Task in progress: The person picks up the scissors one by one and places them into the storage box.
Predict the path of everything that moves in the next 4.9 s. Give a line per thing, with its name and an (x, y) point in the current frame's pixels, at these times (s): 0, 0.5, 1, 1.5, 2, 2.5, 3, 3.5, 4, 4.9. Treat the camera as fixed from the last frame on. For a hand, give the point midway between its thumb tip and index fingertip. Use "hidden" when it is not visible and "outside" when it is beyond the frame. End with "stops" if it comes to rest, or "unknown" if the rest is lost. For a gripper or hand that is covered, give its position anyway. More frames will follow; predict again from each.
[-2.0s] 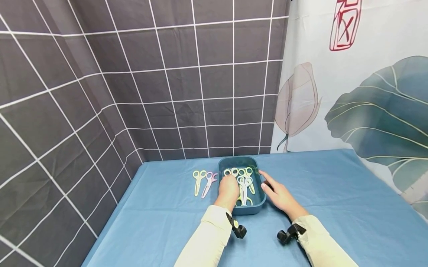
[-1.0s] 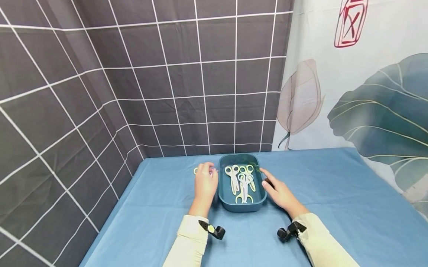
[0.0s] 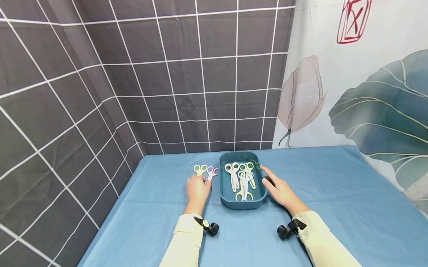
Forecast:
pink and white scissors: (210, 177) (211, 177) (210, 173) (206, 166) (211, 157) (225, 163) (236, 166) (241, 170) (243, 176) (246, 183)
left hand: (210, 183) (210, 184) (208, 182) (206, 175) (212, 167) (226, 172) (236, 176) (242, 178) (245, 182) (247, 190)

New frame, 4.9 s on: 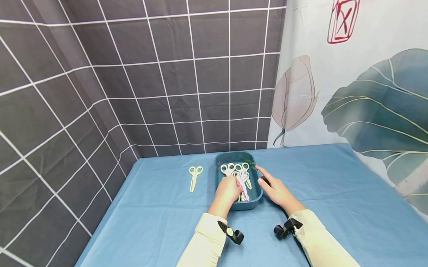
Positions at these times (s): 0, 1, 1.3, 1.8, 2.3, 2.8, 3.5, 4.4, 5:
yellow and white scissors: (194, 177) (194, 177) (194, 177) (196, 177) (196, 178) (197, 178) (198, 175) (207, 167) (213, 167)
left hand: (242, 190) (203, 174) (200, 180) (198, 185) (196, 185) (196, 187) (199, 187) (208, 176) (212, 178)

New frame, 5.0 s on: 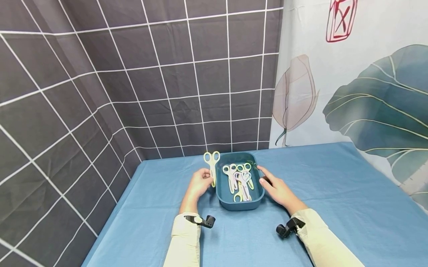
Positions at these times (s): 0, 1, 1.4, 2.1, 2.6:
yellow and white scissors: (213, 167) (223, 166) (227, 170) (230, 176) (233, 179)
left hand: (214, 178) (225, 177) (226, 180) (230, 185) (233, 189)

